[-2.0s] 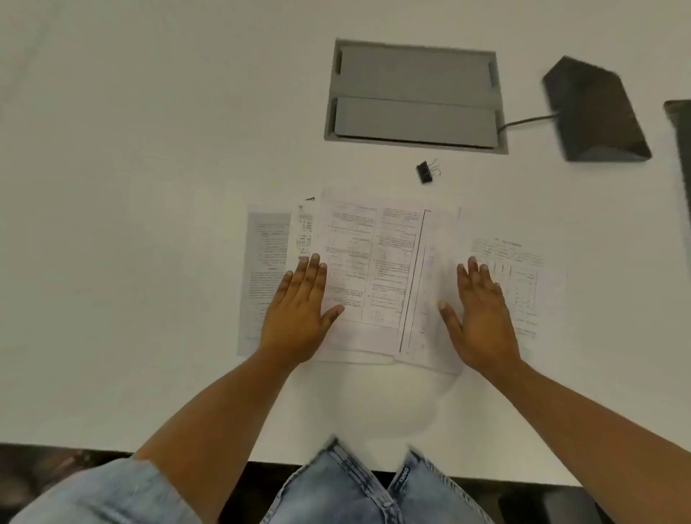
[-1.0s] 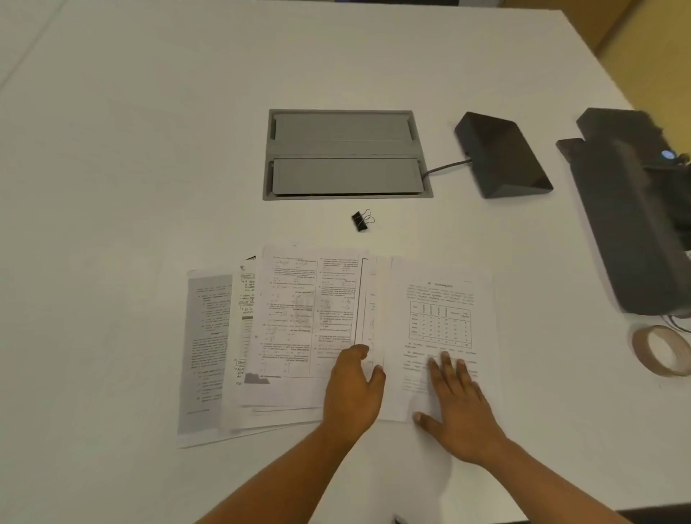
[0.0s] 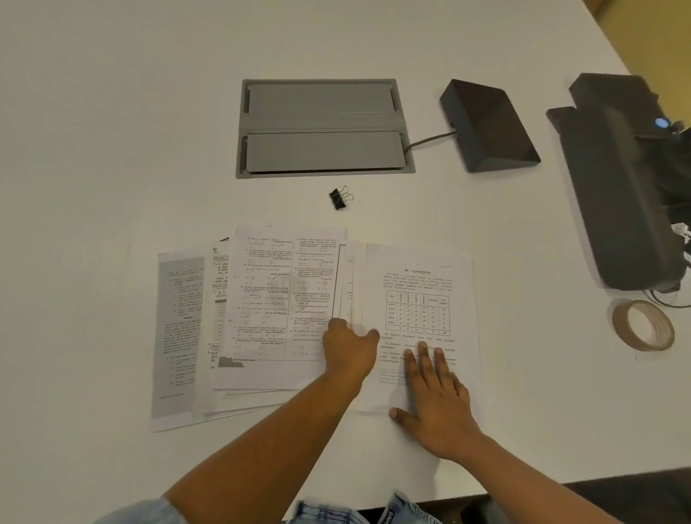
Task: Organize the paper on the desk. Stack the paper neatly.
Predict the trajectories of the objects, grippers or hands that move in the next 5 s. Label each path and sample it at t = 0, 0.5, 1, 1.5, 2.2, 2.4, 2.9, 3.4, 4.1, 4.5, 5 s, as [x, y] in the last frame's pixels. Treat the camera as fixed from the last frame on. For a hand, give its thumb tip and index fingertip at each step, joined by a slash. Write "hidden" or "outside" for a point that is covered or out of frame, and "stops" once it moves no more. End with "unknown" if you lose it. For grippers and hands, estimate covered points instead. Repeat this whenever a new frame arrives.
printed sheets with table and text: [417, 330] [421, 328] [414, 326] [381, 351] [347, 358] [346, 360] [335, 332] [265, 345] [256, 354] [251, 356] [245, 346]
sheets with chemistry diagrams: [344, 294] [344, 294] [344, 294] [344, 294] [344, 294] [344, 294] [344, 294] [400, 324] [402, 323] [406, 322] [449, 291]
left hand: [375, 329]/[351, 323] [370, 315]/[352, 309] [359, 328]/[358, 320] [278, 328]/[289, 317] [279, 333]/[289, 334] [301, 351]/[309, 337] [281, 327]/[287, 314] [214, 348]/[224, 342] [208, 355]/[217, 347] [204, 356]/[212, 349] [198, 349]/[208, 342]
right hand: [389, 405]/[412, 347] [391, 404]/[415, 346] [440, 348]/[467, 333] [441, 358]/[437, 352] [413, 411]/[395, 386] [401, 406]/[394, 384] [382, 343]/[384, 330] [406, 361]/[459, 353] [401, 364]/[453, 353] [430, 350]/[439, 346] [479, 331]/[487, 308]

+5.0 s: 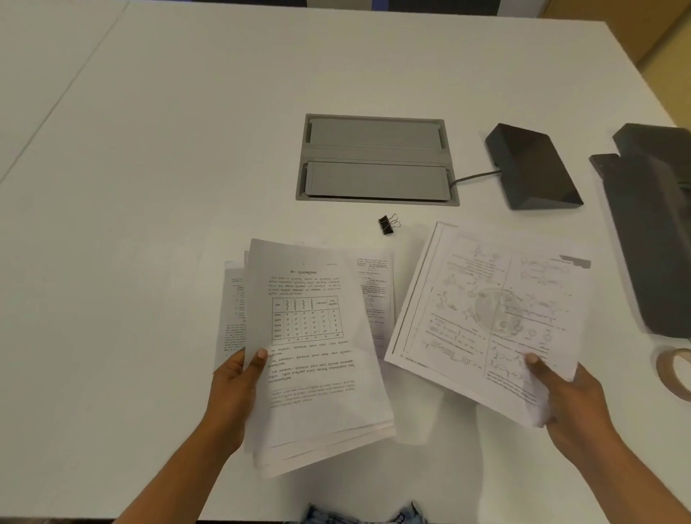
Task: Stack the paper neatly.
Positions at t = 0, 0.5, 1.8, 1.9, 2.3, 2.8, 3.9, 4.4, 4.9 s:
printed sheets with table and text: [313, 348] [383, 466] hidden hidden hidden hidden hidden hidden hidden
sheets with chemistry diagrams: [494, 319] [390, 340] [431, 348] [435, 345] [441, 347] [436, 348] stops
handwritten notes sheets: [272, 320] [272, 320] [272, 320] [272, 320] [272, 320] [274, 326] [254, 340] [267, 344] [279, 333]
gray printed sheet: [232, 313] [232, 313] [232, 313] [232, 313] [232, 313] [232, 313] [221, 321] [231, 322] [249, 293]
two-column question sheets: [375, 292] [375, 292] [327, 314] [329, 314] [332, 314] [309, 324] stops
left hand: [266, 347]/[272, 343] [326, 352]/[338, 344] [321, 361]/[280, 346] [321, 363]/[281, 343] [301, 352]/[298, 349] [287, 353]/[258, 350] [254, 367]/[235, 352] [259, 359]/[239, 348] [264, 338]/[262, 340]
right hand: [524, 359]/[531, 338] [434, 375]/[441, 352] [472, 376]/[469, 362] [476, 377]/[473, 362] [480, 378]/[478, 363] [477, 378]/[474, 362] stops

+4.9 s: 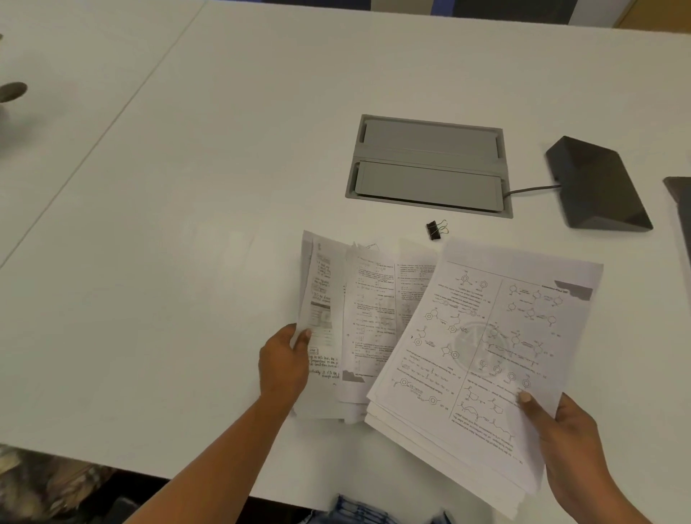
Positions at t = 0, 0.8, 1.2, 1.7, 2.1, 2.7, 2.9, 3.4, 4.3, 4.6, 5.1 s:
sheets with chemistry diagrams: [486, 354] [454, 343] [454, 349] [489, 330] [492, 274] hidden hidden hidden hidden hidden hidden
handwritten notes sheets: [326, 324] [244, 324] [315, 321] [396, 338] [417, 333] [439, 320] [440, 318] [500, 344] [465, 321] [467, 324] [407, 355]
gray printed sheet: [306, 281] [174, 275] hidden hidden hidden hidden hidden hidden hidden hidden hidden
left hand: [307, 328]/[303, 330] [195, 332]/[191, 330] [262, 331]/[267, 322] [350, 329]/[346, 310] [364, 352]/[372, 318] [395, 318]/[397, 293] [391, 317]/[394, 300] [434, 324]/[432, 332] [423, 328]/[419, 309] [410, 331]/[414, 317] [371, 350]/[373, 339]
right hand: [522, 392]/[521, 378] [491, 374]/[486, 366] [475, 372]/[472, 362] [463, 369]/[450, 358] [459, 365]/[453, 350] [457, 339]/[466, 311] [460, 339]/[463, 319] [505, 362]/[509, 339] [471, 362]/[479, 336] [481, 361]/[477, 346] [468, 359]/[459, 354]

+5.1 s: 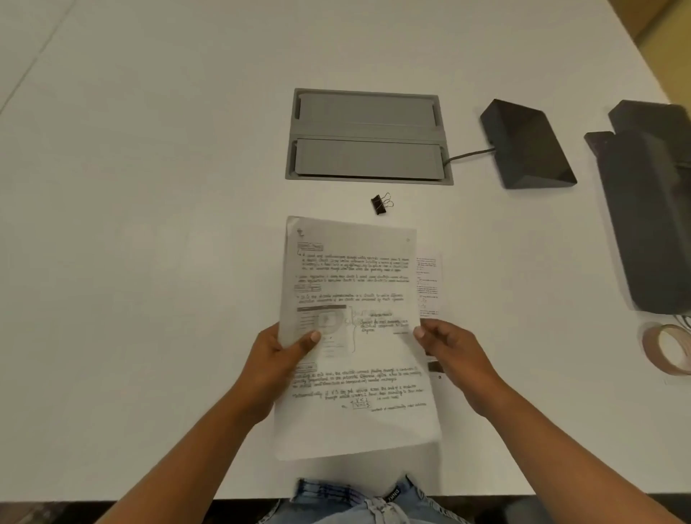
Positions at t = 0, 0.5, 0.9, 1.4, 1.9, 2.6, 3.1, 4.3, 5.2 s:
handwritten notes sheets: [354, 333] [283, 341] [269, 343] [273, 341] [279, 343] [283, 344] [281, 345] [259, 336] hidden
two-column question sheets: [428, 297] [398, 321] [404, 321] [416, 323] [413, 323] [413, 323] [412, 324] [449, 298] [364, 279]
left hand: [319, 334]/[321, 321] [256, 356]/[257, 332] [242, 361]/[245, 334] [247, 357]/[248, 332] [246, 349]/[250, 336] [253, 349]/[257, 336] [257, 348]/[256, 338] [230, 342]/[230, 335] [310, 314]/[318, 292]
right hand: [415, 328]/[407, 324] [413, 366]/[457, 349] [444, 353]/[460, 367] [446, 363]/[457, 364] [431, 375]/[455, 365] [432, 374]/[457, 364] [432, 375]/[453, 364] [493, 333]/[485, 330] [410, 323]/[414, 293]

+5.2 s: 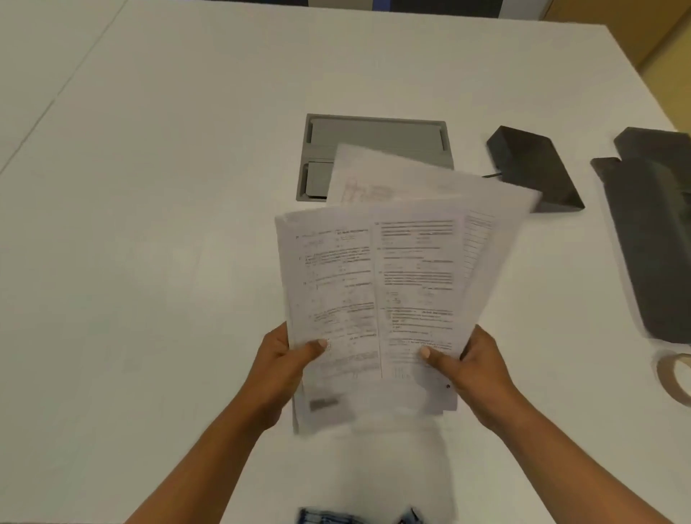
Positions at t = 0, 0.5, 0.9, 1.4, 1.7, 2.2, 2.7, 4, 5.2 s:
two-column question sheets: [375, 305] [397, 323] [416, 334] [383, 335] [392, 337] [341, 342] [311, 351] [289, 352] [281, 337]
mostly blank sheets with small table: hidden [399, 404] [399, 404] [399, 404] [419, 375] [438, 346] [422, 351] [417, 354] [455, 352]
left hand: [321, 338]/[328, 316] [353, 318]/[353, 291] [359, 327]/[371, 339] [342, 346]/[341, 329] [339, 353]/[345, 345] [300, 356]/[298, 355] [268, 371]/[273, 365] [252, 373]/[254, 367] [248, 361]/[248, 352]
right hand: [420, 349]/[424, 319] [430, 328]/[443, 297] [430, 345]/[437, 320] [419, 364]/[416, 379] [429, 359]/[418, 348] [440, 392]/[476, 388] [432, 401]/[469, 391] [439, 406]/[471, 396] [495, 404]/[496, 408]

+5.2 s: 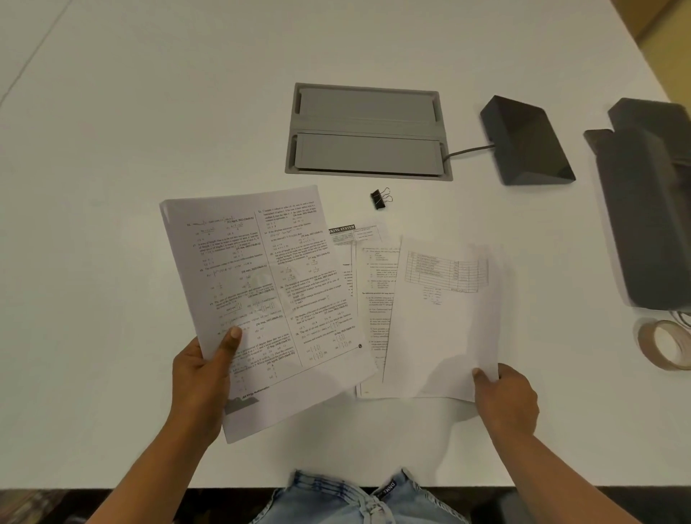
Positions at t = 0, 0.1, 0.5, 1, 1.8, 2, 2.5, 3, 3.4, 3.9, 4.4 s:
two-column question sheets: [270, 305] [272, 305] [272, 306] [299, 310] [356, 295] [354, 290] [353, 321] [370, 293] [383, 293] [381, 282] [377, 280]
mostly blank sheets with small table: [443, 319] [443, 319] [448, 325] [451, 318] [455, 276] [457, 274] [438, 324] [480, 250] [440, 231] [412, 244] [423, 246]
left hand: [236, 328]/[237, 320] [238, 329]/[238, 321] [237, 328]/[238, 321] [258, 326]/[260, 321] [311, 303]/[308, 291] [309, 300]/[305, 283] [322, 323]/[319, 304] [328, 319]/[321, 288] [338, 299]/[325, 264] [329, 288]/[321, 257] [326, 280]/[330, 260]
right hand: [481, 370]/[482, 374] [478, 372]/[481, 375] [472, 375]/[478, 381] [477, 376]/[483, 363] [432, 360]/[427, 342] [430, 359]/[421, 339] [440, 342]/[412, 341] [415, 321]/[408, 295] [416, 301]/[418, 270] [410, 300]/[421, 269] [408, 288]/[416, 262]

